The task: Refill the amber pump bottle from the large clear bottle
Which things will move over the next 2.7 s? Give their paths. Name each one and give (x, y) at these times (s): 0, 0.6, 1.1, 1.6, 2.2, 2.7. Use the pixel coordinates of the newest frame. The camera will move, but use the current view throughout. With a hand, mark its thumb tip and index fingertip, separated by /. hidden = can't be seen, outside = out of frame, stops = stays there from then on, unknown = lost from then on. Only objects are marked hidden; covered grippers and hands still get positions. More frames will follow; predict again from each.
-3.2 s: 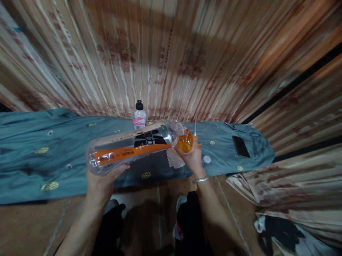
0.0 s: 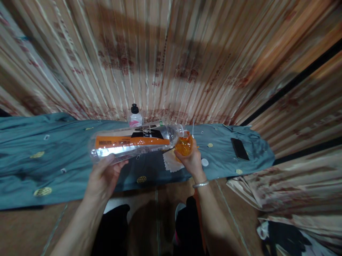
large clear bottle with orange label: (135, 144) (129, 145) (126, 146) stops
left hand: (117, 152)/(109, 143) (112, 153)/(109, 141) (106, 156)/(103, 143) (106, 157)/(103, 147) (108, 159)/(101, 144) (107, 158)/(101, 142)

